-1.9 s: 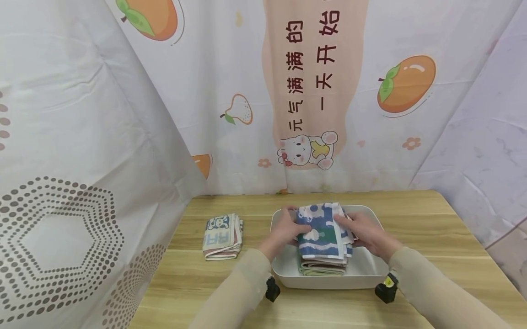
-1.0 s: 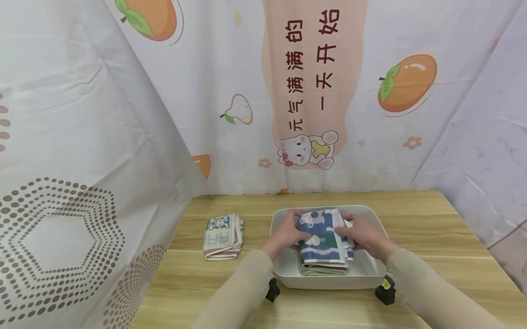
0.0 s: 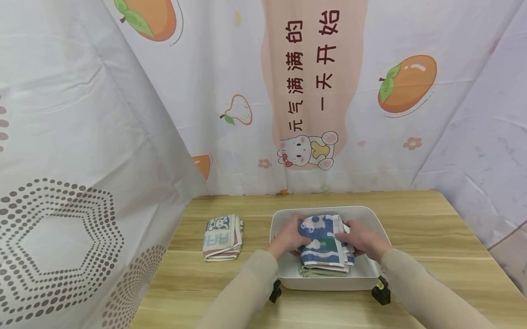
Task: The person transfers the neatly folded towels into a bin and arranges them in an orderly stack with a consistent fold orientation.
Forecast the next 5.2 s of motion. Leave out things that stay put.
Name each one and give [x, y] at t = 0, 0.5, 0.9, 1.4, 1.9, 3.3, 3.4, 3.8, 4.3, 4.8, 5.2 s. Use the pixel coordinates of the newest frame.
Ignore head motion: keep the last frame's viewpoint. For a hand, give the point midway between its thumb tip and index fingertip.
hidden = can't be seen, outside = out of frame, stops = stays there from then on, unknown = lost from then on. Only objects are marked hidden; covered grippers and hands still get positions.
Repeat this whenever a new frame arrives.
left hand: [308, 233] [305, 231] [300, 227] [290, 218] [271, 213] [228, 220] [226, 220] [220, 222] [213, 226] [208, 230] [206, 233]
right hand: [340, 233] [340, 233] [344, 230] [353, 225] [363, 218] [379, 223] [379, 224] [379, 229] stops

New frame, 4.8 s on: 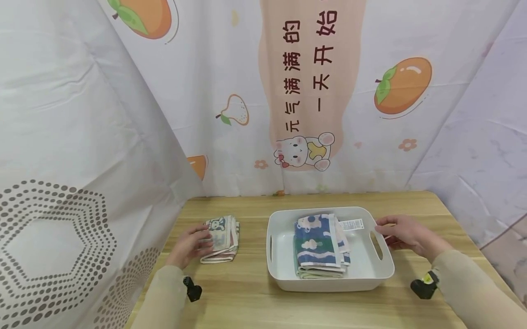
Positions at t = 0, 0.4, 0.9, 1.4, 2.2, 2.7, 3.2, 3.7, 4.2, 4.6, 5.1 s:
cream cartoon-print folded towel: [221, 239] [221, 239] [220, 239] [219, 238] [222, 238] [225, 240] [225, 238] [226, 237] [228, 231] [230, 222] [236, 213]
left hand: [204, 232] [201, 235] [199, 238] [198, 241] [206, 252] [208, 251] [207, 244] [207, 237] [210, 228] [212, 219] [217, 210]

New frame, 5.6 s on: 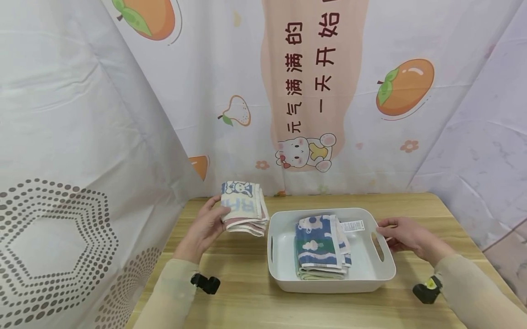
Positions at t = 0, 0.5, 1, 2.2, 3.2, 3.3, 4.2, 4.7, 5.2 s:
cream cartoon-print folded towel: [244, 207] [251, 203] [262, 202] [296, 206] [310, 213] [311, 214] [315, 225] [318, 231] [318, 239]
left hand: [224, 204] [230, 200] [243, 198] [275, 199] [289, 208] [290, 209] [300, 218] [303, 225] [305, 232]
right hand: [377, 233] [378, 227] [377, 213] [340, 204] [341, 198] [339, 200] [333, 213] [331, 223] [330, 230]

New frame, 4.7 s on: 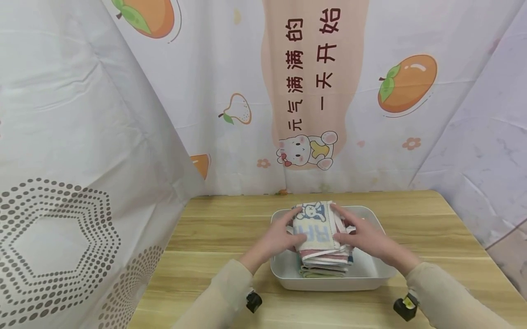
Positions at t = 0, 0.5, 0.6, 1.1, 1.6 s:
cream cartoon-print folded towel: [319, 229] [319, 237] [319, 238] [320, 240] hidden

